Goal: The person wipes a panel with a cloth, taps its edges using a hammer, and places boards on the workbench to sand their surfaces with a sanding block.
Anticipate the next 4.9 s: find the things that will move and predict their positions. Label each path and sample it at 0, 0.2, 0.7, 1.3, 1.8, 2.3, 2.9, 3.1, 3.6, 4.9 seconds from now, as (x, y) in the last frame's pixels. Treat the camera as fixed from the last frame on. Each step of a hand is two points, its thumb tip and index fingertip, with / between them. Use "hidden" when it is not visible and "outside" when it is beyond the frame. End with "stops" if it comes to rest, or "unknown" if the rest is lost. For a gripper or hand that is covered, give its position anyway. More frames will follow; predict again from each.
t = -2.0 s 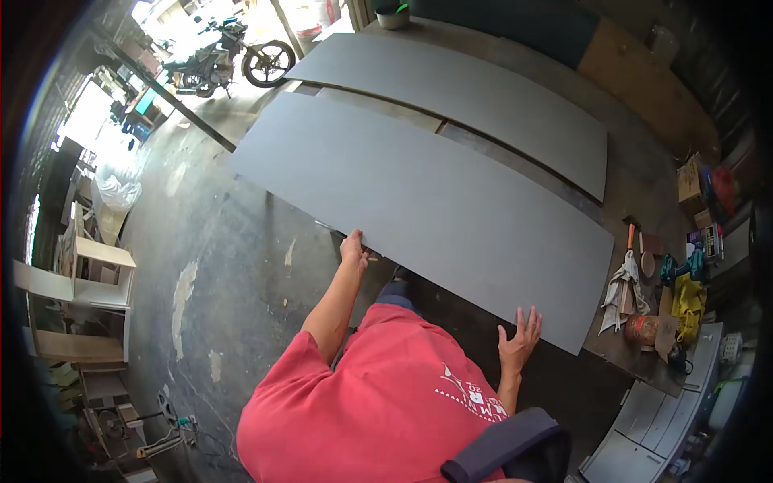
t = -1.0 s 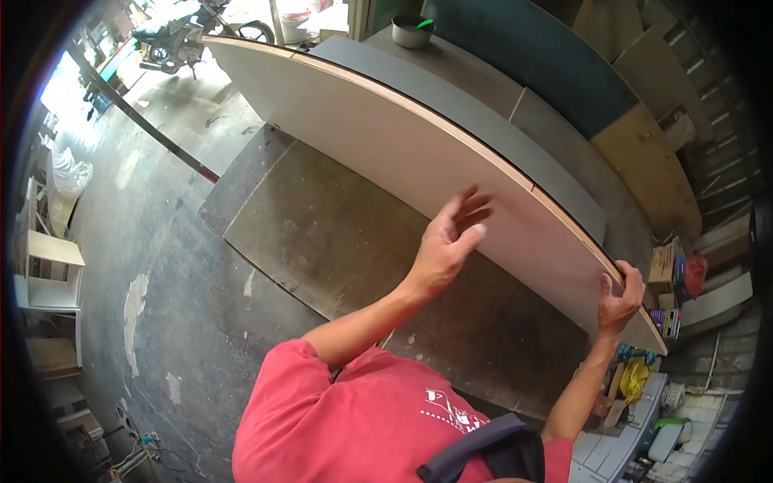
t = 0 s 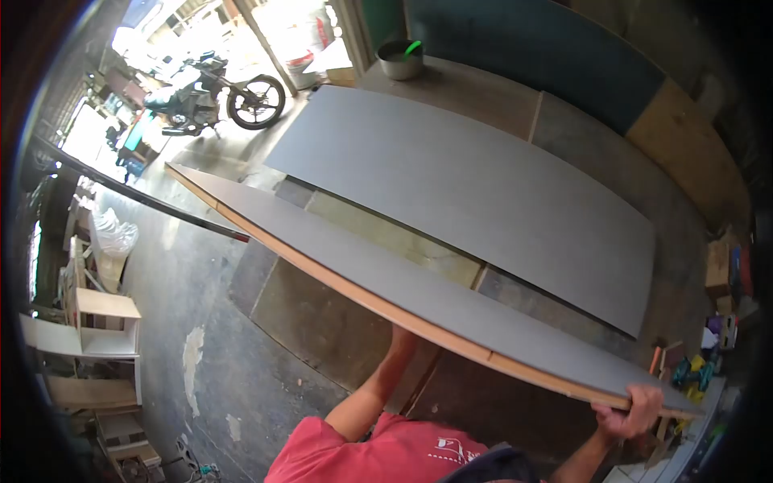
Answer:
long grey and white panel with hinge holes: (405, 290) (390, 289) (461, 205) (480, 208) (484, 205) (489, 188) (485, 189) (484, 188) (482, 183) (492, 175)
left hand: (421, 307)/(415, 291) (427, 311)/(413, 292) (443, 274)/(406, 256) (449, 272)/(421, 250) (356, 205)/(324, 215) (345, 176)/(316, 190) (348, 173)/(317, 185) (348, 173)/(317, 183) (398, 194)/(384, 176) (452, 407)/(462, 400)
right hand: (590, 407)/(633, 387) (599, 406)/(636, 388) (648, 244)/(667, 240) (591, 214)/(603, 194) (626, 342)/(623, 345) (618, 314)/(619, 313) (610, 317)/(618, 321) (606, 317)/(617, 321) (600, 322)/(612, 321) (518, 409)/(527, 399)

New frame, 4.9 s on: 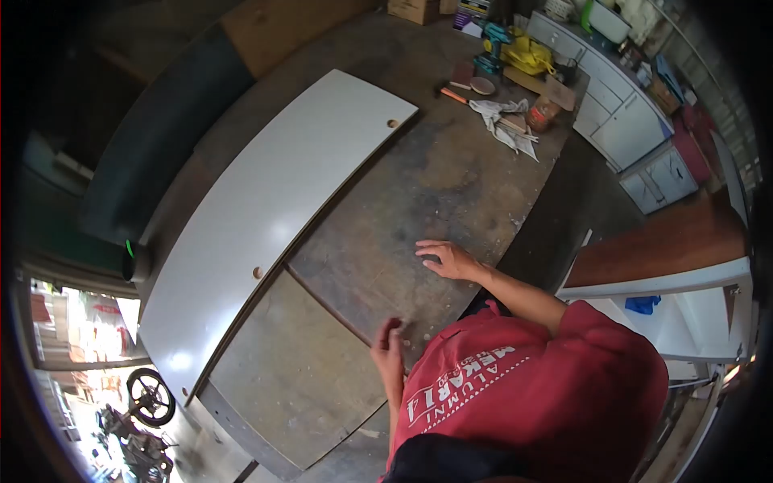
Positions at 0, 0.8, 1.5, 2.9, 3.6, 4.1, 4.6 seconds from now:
orange-handled claw hammer: (454, 95) (449, 94) (383, 130) (178, 343) (181, 337) (238, 353) (244, 334)
left hand: (395, 331)/(393, 318) (660, 327)/(678, 288) (267, 368)/(245, 362) (214, 338)/(196, 335) (213, 338)/(196, 334) (256, 311)/(234, 295) (230, 336)/(202, 326)
right hand: (426, 262)/(419, 251) (454, 101)/(457, 93) (398, 126)/(388, 125) (202, 325)/(191, 318) (214, 325)/(204, 312) (282, 349)/(271, 329) (295, 336)/(281, 318)

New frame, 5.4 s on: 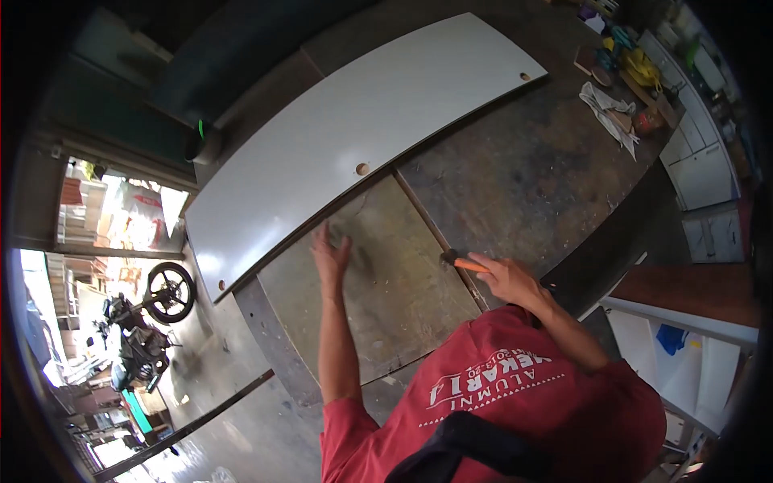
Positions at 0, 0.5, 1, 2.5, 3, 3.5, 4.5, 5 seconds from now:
orange-handled claw hammer: (469, 264) (574, 155) (589, 100) stops
left hand: (349, 239)/(326, 221) (489, 282)/(476, 265) (582, 281)/(570, 270) (488, 360)/(479, 346) (471, 343)/(464, 325) (489, 343)/(485, 323) (466, 343)/(452, 328) (499, 358)/(490, 353)
right hand: (480, 276)/(473, 255) (577, 168)/(576, 157) (596, 110)/(590, 97) (549, 303)/(540, 292) (589, 376)/(571, 353) (577, 354)/(559, 347) (574, 318)/(551, 310) (528, 59)/(526, 52)

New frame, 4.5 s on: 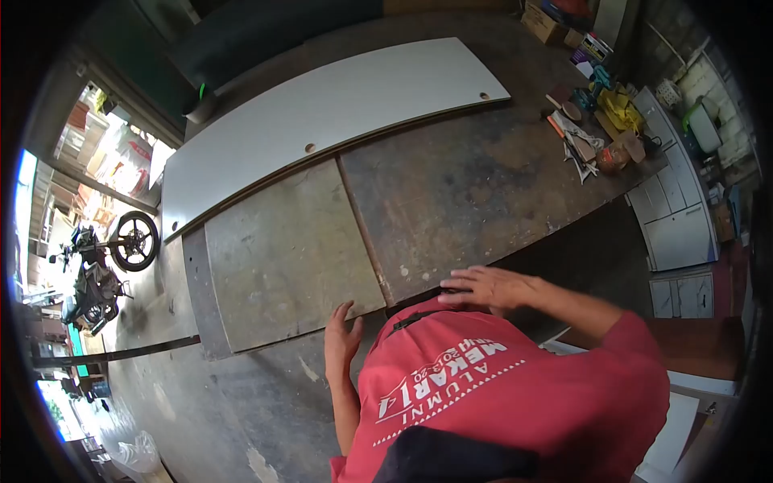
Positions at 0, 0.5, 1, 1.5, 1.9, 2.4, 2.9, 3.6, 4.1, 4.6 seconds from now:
left hand: (359, 320)/(349, 302) (400, 354)/(392, 347) (489, 387)/(482, 389) (455, 345)/(440, 349) (481, 368)/(471, 371) (484, 361)/(473, 364) (485, 356)/(474, 358) (497, 362)/(495, 359) (500, 407)/(495, 407) (515, 391)/(515, 388)
right hand: (475, 318)/(444, 299) (494, 82)/(496, 77) (482, 77)/(486, 66) (478, 81)/(483, 72) (477, 81)/(482, 72) (478, 81)/(482, 72) (473, 82)/(476, 72) (469, 354)/(453, 359) (432, 374)/(429, 368) (388, 404)/(387, 400)

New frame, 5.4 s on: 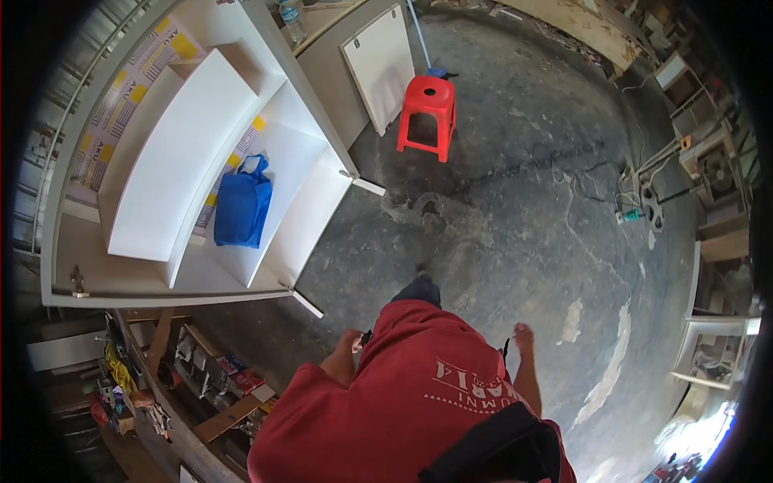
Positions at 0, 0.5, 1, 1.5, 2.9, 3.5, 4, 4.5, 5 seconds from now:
light plywood board with white back: (380, 66) (380, 66) (380, 66) (380, 66) (366, 135) (371, 301) (267, 468) outside outside
left hand: (363, 333)/(363, 335) (384, 204)/(385, 205) (412, 219)/(410, 218) (404, 203)/(400, 211) (423, 203)/(422, 210) (433, 393)/(423, 383) outside outside outside
right hand: (515, 328)/(514, 327) (510, 287)/(509, 290) (503, 90)/(505, 93) (379, 49)/(374, 40) (370, 79)/(363, 80) (304, 256)/(307, 282) (162, 407)/(165, 413) outside/(217, 482) outside

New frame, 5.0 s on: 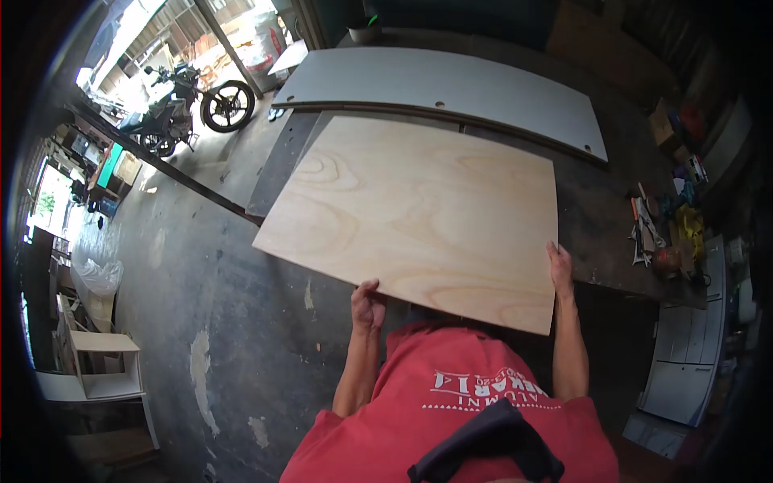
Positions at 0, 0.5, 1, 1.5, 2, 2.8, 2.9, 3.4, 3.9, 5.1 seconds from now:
light plywood board with white back: (417, 217) (419, 194) (415, 189) (421, 198) (420, 202) (410, 204) stops
rectangular sanding block: (649, 192) (649, 192) (649, 192) (649, 192) (649, 192) (649, 192) (649, 192) (646, 161) (486, 180) (332, 125)
left hand: (370, 283)/(375, 276) (384, 248)/(385, 246) (380, 236)/(383, 231) (384, 257)/(388, 255) (389, 261)/(393, 255) (438, 400)/(425, 397) (444, 394)/(430, 393) (429, 362)/(411, 358) (324, 357)/(318, 351) (321, 185)/(308, 166)
right hand: (549, 241)/(541, 243) (540, 206)/(534, 208) (534, 201)/(530, 202) (535, 268)/(542, 266) (580, 243)/(581, 245) (633, 181)/(641, 178) (636, 182)/(645, 180) (643, 168)/(651, 165) (507, 183)/(504, 173) (329, 136)/(332, 126)

